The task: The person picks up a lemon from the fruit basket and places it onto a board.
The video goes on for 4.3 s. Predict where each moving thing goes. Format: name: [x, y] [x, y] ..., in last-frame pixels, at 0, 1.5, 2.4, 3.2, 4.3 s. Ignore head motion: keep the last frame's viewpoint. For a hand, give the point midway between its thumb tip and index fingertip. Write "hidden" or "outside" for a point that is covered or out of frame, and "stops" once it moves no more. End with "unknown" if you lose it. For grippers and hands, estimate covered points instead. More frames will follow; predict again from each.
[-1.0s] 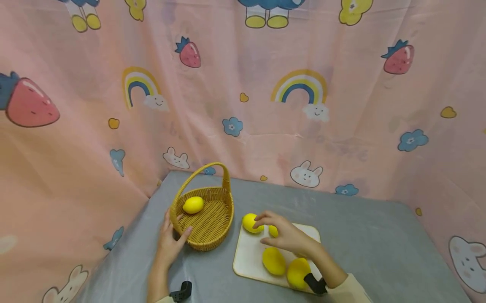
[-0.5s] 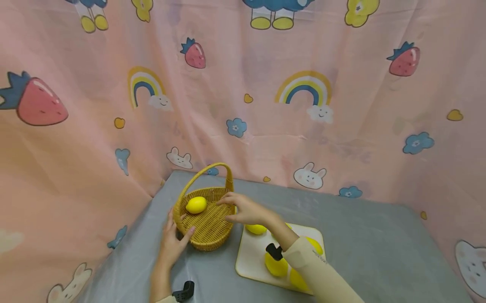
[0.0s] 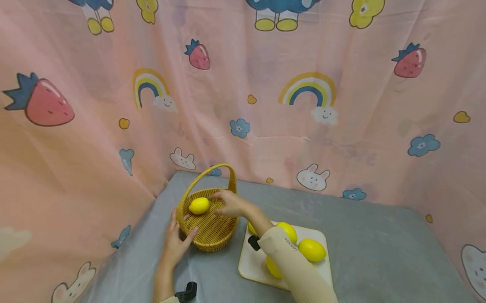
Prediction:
yellow lemon: [199, 205] [193, 220] [210, 224] [237, 240] [253, 258]
right hand: [218, 204] [200, 218] [215, 224] [239, 240] [256, 255]

